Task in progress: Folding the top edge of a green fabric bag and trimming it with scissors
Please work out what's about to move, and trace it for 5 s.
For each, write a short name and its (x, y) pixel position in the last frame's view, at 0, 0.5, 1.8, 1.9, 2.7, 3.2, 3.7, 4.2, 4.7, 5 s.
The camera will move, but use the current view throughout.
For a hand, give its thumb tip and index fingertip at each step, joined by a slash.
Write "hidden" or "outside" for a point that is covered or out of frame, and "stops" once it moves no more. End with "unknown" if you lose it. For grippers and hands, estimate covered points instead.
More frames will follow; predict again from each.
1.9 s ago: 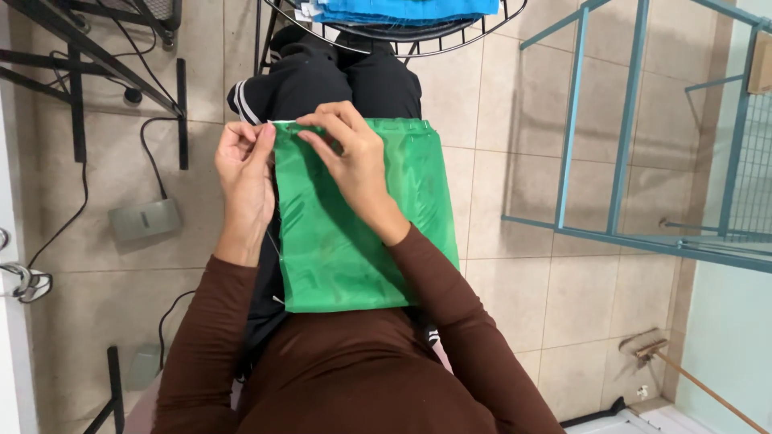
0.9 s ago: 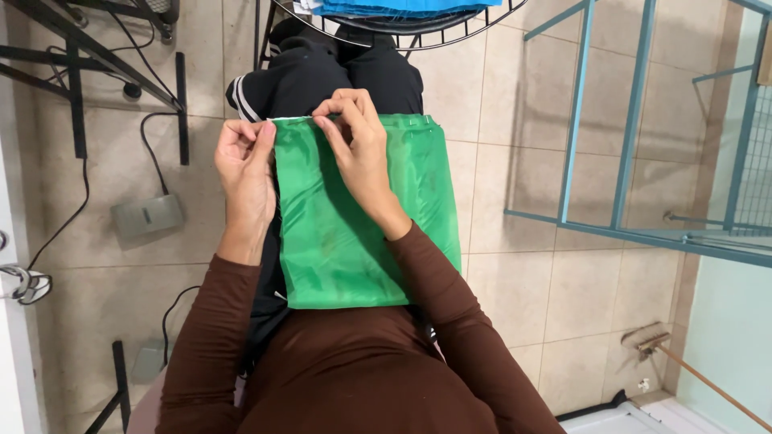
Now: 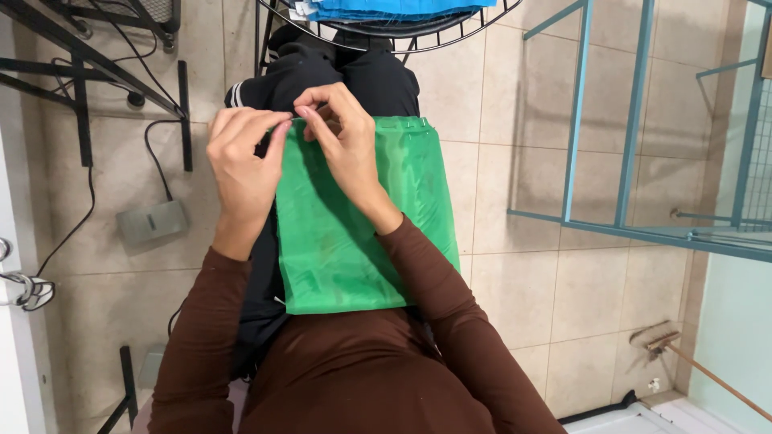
sewing needle with thread: hidden hidden hidden hidden hidden hidden (258, 188) (311, 173) (419, 142) (308, 126)
left hand: (287, 119)/(290, 117) (277, 96)/(277, 96) (257, 141)/(256, 139) (242, 137)/(240, 140) (150, 127)/(151, 143) (162, 138)/(173, 150) (223, 145)/(230, 159) (234, 158)/(240, 170) (236, 137)/(243, 134) (252, 124)/(256, 122)
right hand: (303, 104)/(298, 99) (289, 123)/(290, 102) (303, 139)/(305, 133) (301, 138)/(303, 133) (304, 136)/(295, 117) (251, 192)/(242, 154) (260, 190)/(254, 176) (329, 171)/(322, 165) (427, 145)/(422, 143) (329, 126)/(324, 116)

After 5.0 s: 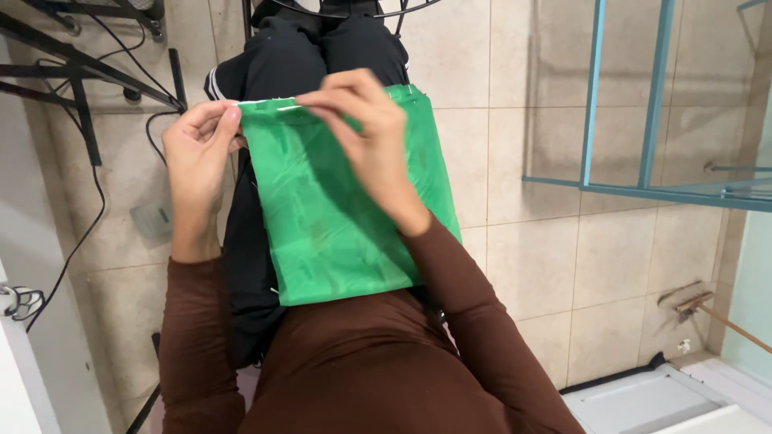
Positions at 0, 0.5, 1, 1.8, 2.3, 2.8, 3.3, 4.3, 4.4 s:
sewing needle with thread: (288, 108) (269, 104) (265, 103) hidden hidden hidden hidden hidden hidden
left hand: (235, 108)/(239, 105) (232, 102)/(233, 103) (239, 107)/(242, 109) (245, 114)/(250, 109) (252, 109)/(255, 101) (229, 105)/(233, 100) (228, 103)/(231, 100) (254, 105)/(253, 111) (253, 102)/(252, 107)
right hand: (312, 107)/(304, 96) (283, 105)/(275, 101) (281, 101)/(273, 100) (276, 107)/(271, 103) (262, 122)/(246, 118) (284, 256)/(267, 253) (271, 327)/(263, 322) (258, 137)/(256, 139) (261, 140)/(260, 143)

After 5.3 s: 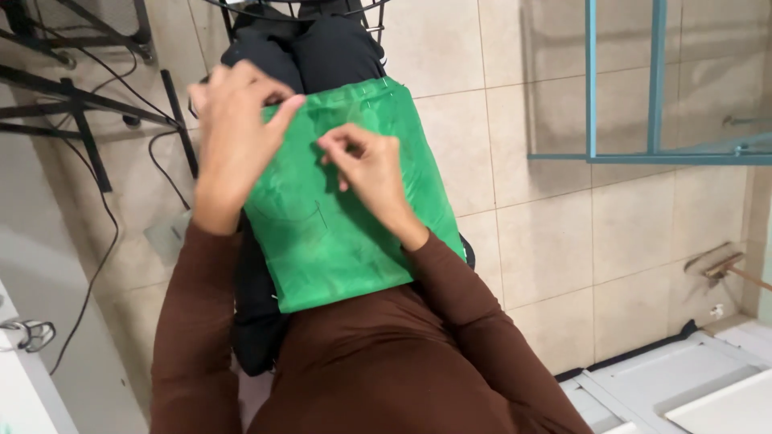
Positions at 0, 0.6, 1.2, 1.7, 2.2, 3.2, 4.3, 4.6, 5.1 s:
green fabric bag: (347, 200) (347, 199) (302, 202) (295, 204) (300, 208) (311, 213) (281, 191) (292, 190) (304, 195)
left hand: (305, 100)/(291, 103) (291, 110)/(283, 121) (191, 137)/(197, 149) (208, 93)/(210, 126) (237, 134)/(231, 113) (275, 78)/(272, 89) (181, 191)/(175, 182) (244, 283)/(251, 282) (197, 221)/(195, 215)
right hand: (319, 142)/(318, 149) (297, 129)/(296, 136) outside outside (236, 154)/(244, 152) (297, 105)/(297, 111) unknown

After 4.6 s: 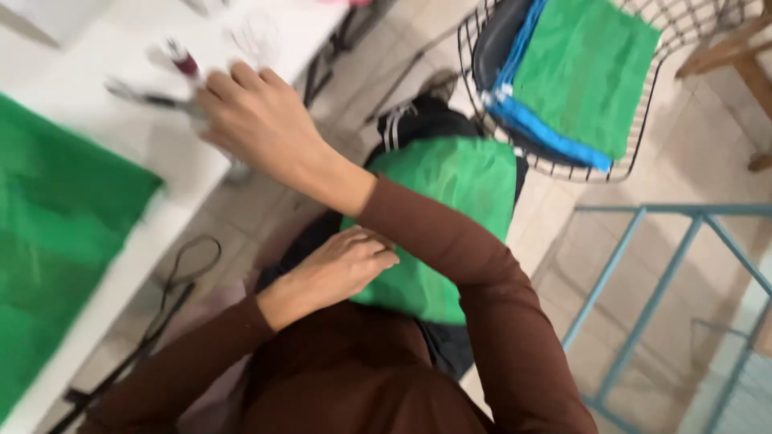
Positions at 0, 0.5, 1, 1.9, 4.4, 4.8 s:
green fabric bag: (434, 227) (424, 234) (415, 242) (416, 248) (141, 125) outside
metal scissors: (183, 106) (256, 111) (412, 211) (359, 208) hidden (75, 110)
left hand: (380, 261)/(387, 264) (337, 189)/(338, 185) (350, 178)/(351, 169) (327, 187)/(329, 189) unknown
right hand: (213, 121)/(220, 108) (280, 146)/(267, 87) (425, 234)/(401, 203) (352, 230)/(351, 217) (349, 212)/(351, 194) (126, 143)/(132, 124)

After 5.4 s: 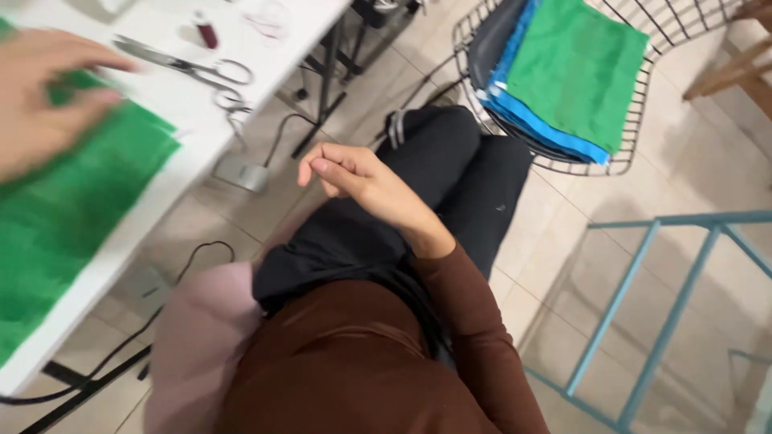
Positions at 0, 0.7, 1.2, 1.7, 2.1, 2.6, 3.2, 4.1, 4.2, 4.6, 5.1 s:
green fabric bag: (577, 72) (577, 72) (577, 72) (584, 76) (645, 71) (514, 202) (475, 228) (528, 243) stops
sewing needle with thread: hidden (542, 235) (603, 271) (595, 309) (623, 310) hidden hidden hidden hidden (609, 258) (518, 244)
left hand: (118, 99)/(134, 61) (509, 215)/(495, 227) (527, 142)/(529, 146) (533, 119)/(555, 120) (583, 74)/(614, 82) (450, 295)/(485, 300) (414, 205)/(408, 156) (525, 262)/(574, 234) (547, 276)/(581, 247) (516, 234)/(520, 232) (528, 238)/(524, 236)
right hand: (316, 160)/(306, 182) (551, 241)/(540, 234) (626, 294)/(614, 301) (611, 309)/(603, 313) (632, 319)/(623, 312) (560, 270)/(552, 267) (508, 305)/(501, 309) (589, 258)/(579, 253) (592, 252)/(580, 247) (608, 264)/(599, 254) (512, 245)/(512, 239)

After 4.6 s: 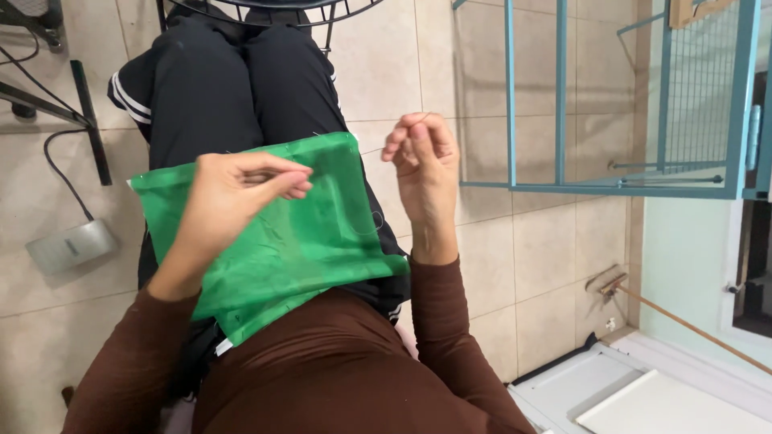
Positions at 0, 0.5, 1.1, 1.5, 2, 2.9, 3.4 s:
sewing needle with thread: (420, 119) (307, 196) (312, 210) (319, 206) (318, 210) (324, 209) (316, 217)
left hand: (303, 178)/(308, 171) (307, 186)/(301, 189) (303, 196)/(300, 205) (299, 201)/(306, 205) (301, 195)/(309, 205) (315, 207)/(316, 211) (312, 204)/(314, 201)
right hand: (422, 128)/(409, 121) (305, 197)/(303, 188) (310, 216)/(311, 201) (327, 207)/(328, 208) (321, 212)/(323, 212) (343, 192)/(336, 186) (332, 196)/(320, 193)

